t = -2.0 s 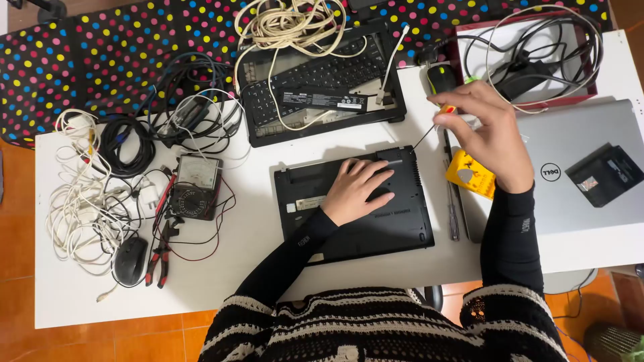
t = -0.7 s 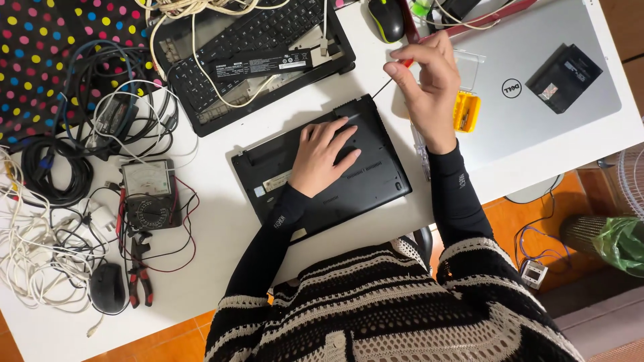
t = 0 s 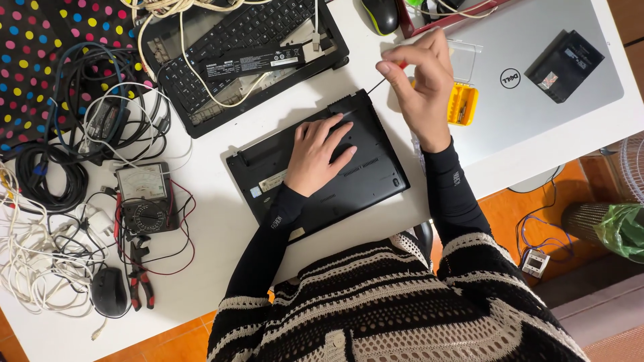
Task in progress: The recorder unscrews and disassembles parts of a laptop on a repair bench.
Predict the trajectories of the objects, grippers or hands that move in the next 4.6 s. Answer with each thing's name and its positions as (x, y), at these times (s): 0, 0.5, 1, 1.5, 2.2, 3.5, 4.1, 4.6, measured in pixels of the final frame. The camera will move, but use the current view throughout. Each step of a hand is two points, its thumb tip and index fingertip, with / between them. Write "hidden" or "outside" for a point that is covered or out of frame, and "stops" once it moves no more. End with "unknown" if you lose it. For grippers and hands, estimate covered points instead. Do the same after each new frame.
yellow and red screwdriver: (390, 73) (387, 69) (384, 68) (388, 62) (385, 68) (372, 49) (377, 58) (387, 38)
right hand: (381, 64)/(387, 55) (380, 70)/(383, 50) (378, 69)/(378, 48) (377, 64)/(386, 41) (388, 66)/(390, 50) (372, 49)/(376, 29) (387, 54)/(376, 40) (371, 49)/(382, 30)

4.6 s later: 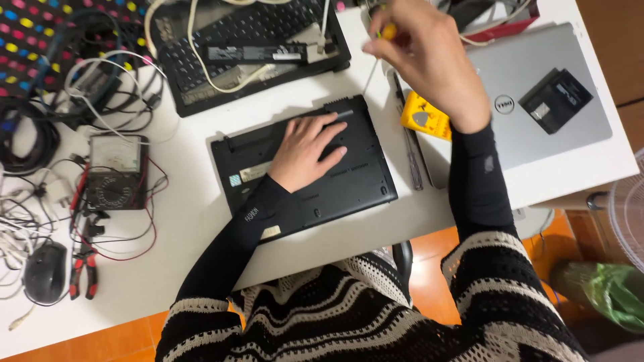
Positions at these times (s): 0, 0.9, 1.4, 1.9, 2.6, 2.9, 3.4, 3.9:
left hand: (341, 151)/(341, 123) (367, 113)/(358, 93) (369, 114)/(356, 94) (369, 113)/(356, 92) (369, 112)/(356, 89) (368, 113)/(356, 89) (365, 115)/(346, 80) (259, 151)/(236, 112)
right hand: (367, 50)/(379, 34) (385, 54)/(376, 28) (377, 50)/(385, 34) (379, 39)/(385, 27) (392, 36)/(389, 26) (384, 34)/(390, 29) (511, 39)/(512, 37) (469, 49)/(470, 43)

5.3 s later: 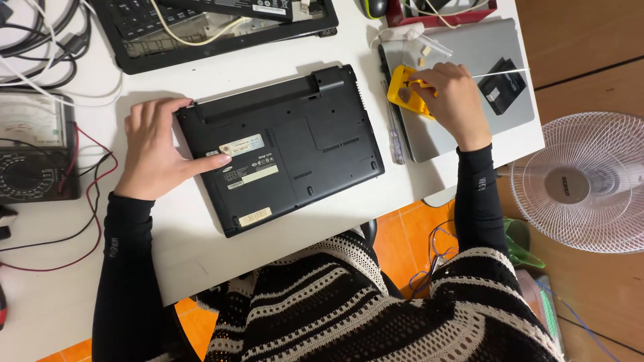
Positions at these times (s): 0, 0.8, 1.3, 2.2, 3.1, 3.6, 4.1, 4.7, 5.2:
yellow and red screwdriver: (458, 78) (434, 82) (452, 74) (379, 100) (345, 73) (405, 60) (354, 94) (345, 106) (344, 107)
black Samsung laptop: (282, 149) (282, 149) (288, 147) (268, 123) stops
left hand: (225, 161)/(184, 102) (262, 192)/(239, 131) (299, 216)/(313, 189) (289, 100)/(295, 84) (188, 95)/(192, 85) (62, 74)/(67, 56) (48, 85)/(58, 72) (61, 96)/(73, 83) (67, 99)/(71, 85)
right hand: (415, 88)/(415, 79) (411, 91)/(412, 83) (409, 91)/(416, 80) (348, 97)/(356, 92) (332, 80)/(331, 43) (438, 64)/(453, 23) (362, 94)/(375, 77) (358, 99)/(373, 93) (359, 96)/(373, 94)

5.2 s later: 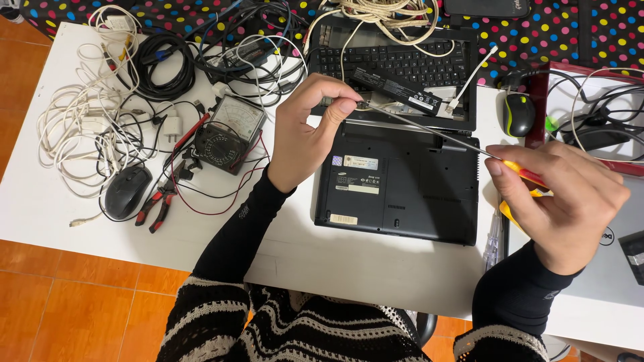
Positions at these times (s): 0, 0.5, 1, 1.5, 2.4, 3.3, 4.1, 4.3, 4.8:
yellow and red screwdriver: (483, 152) (484, 153) (492, 151) (501, 133) (509, 134) (323, 172) (320, 176) (321, 177) (325, 179)
left hand: (353, 102)/(353, 100) (357, 102)/(356, 100) (361, 101)/(361, 97) (361, 110)/(357, 105) (373, 124)/(374, 119) (316, 215)/(314, 208) (311, 212)/(311, 205) (310, 213)/(311, 205) (317, 216)/(314, 198)
right hand: (494, 155)/(505, 156) (494, 155)/(502, 154) (522, 158)/(541, 132) (529, 134)/(513, 126) (545, 145)/(547, 149) (315, 180)/(330, 164) (311, 186)/(322, 166) (312, 187)/(324, 168) (321, 189)/(327, 169)

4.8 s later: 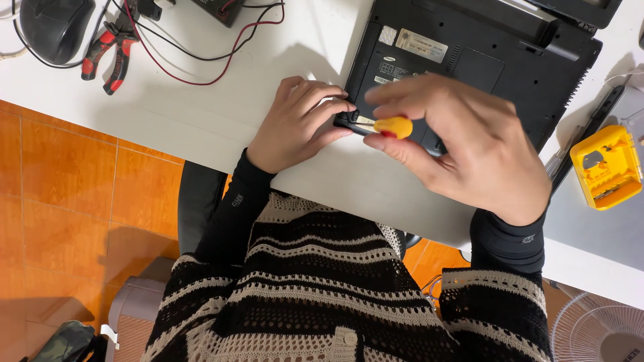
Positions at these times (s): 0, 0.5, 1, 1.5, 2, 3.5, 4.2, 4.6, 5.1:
yellow and red screwdriver: (382, 126) (384, 133) (380, 141) (370, 140) (361, 143) (376, 157) (422, 173) (413, 175) (454, 176)
left hand: (348, 134)/(349, 109) (344, 136)/(346, 101) (341, 139)/(346, 104) (340, 139)/(344, 111) (334, 136)/(340, 115) (347, 146)/(358, 120) (348, 141)/(357, 109) (343, 138)/(351, 110) (340, 141)/(347, 112)
right hand: (370, 140)/(393, 111) (390, 140)/(389, 117) (383, 148)/(392, 130) (366, 144)/(367, 140) (354, 141)/(361, 128) (375, 170)/(365, 165) (381, 200)/(407, 192) (381, 197)/(398, 195) (407, 202)/(444, 198)

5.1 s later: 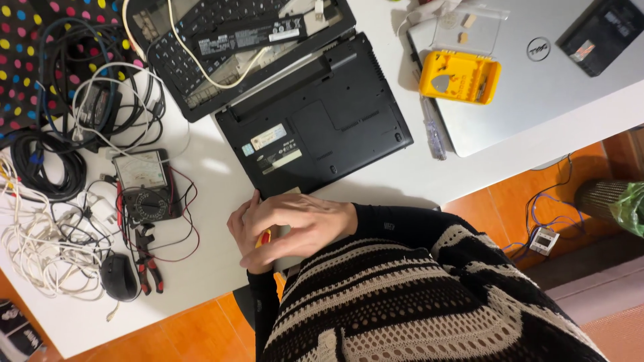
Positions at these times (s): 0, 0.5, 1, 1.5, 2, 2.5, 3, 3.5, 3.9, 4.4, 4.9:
yellow and red screwdriver: (264, 236) (257, 241) (258, 247) (250, 227) (237, 228) (237, 232) (239, 238) (253, 239) (251, 239) (244, 230) (246, 232)
left hand: (272, 219)/(258, 203) (273, 218)/(260, 202) (269, 214)/(256, 199) (266, 211)/(245, 205) (267, 215)/(243, 209) (267, 215)/(244, 213) (267, 216)/(245, 215) (267, 214)/(246, 212) (264, 213)/(247, 201) (262, 210)/(243, 196) (261, 211)/(240, 197)
right hand: (258, 268)/(245, 267) (264, 251)/(244, 263) (253, 247)/(231, 269) (254, 247)/(234, 253) (248, 251)/(222, 252) (255, 233)/(233, 239) (253, 244)/(234, 249) (255, 245)/(236, 256) (253, 244)/(232, 258) (245, 238)/(231, 244) (249, 244)/(233, 248)

